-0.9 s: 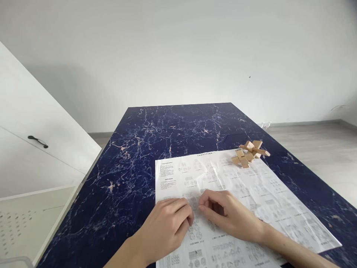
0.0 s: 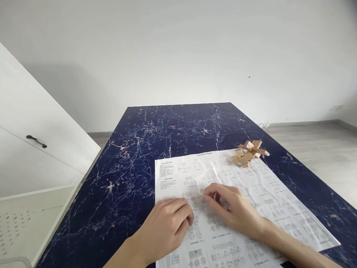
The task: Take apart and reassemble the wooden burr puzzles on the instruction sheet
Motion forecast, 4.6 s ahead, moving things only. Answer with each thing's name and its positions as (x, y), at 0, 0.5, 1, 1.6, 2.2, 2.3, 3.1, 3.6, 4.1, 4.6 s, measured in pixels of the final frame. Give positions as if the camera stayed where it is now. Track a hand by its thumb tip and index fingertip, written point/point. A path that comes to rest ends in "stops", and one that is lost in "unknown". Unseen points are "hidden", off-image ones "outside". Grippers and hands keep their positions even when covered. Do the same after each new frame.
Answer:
wooden burr puzzle marked 2: (254, 150) (254, 150) (253, 149) (255, 146) (241, 155) (230, 162) (212, 198) (206, 213) (203, 211) (203, 210)
left hand: (183, 215)/(188, 226) (182, 217)/(187, 229) (183, 217)/(188, 229) (183, 217)/(189, 230) (183, 216)/(188, 229) (183, 216)/(188, 229) (196, 223)/(193, 202) (213, 260)/(197, 211) (202, 234)/(192, 220) (204, 233)/(196, 216)
right hand: (207, 196)/(207, 201) (246, 149)/(242, 143) (252, 145)/(251, 139) (259, 142)/(256, 141) (245, 157)/(241, 144) (236, 165)/(231, 151) (216, 198)/(204, 182) (210, 223)/(196, 193) (209, 213)/(196, 196) (214, 210)/(209, 207)

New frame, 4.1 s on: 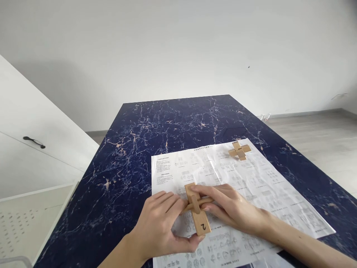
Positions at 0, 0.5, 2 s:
wooden burr puzzle marked 2: (196, 207) (196, 205) (189, 212)
left hand: (197, 229)/(187, 215) (199, 227)/(191, 211) (204, 254)/(194, 188)
right hand: (203, 208)/(191, 192) (208, 205)/(203, 202) (204, 218)/(200, 212)

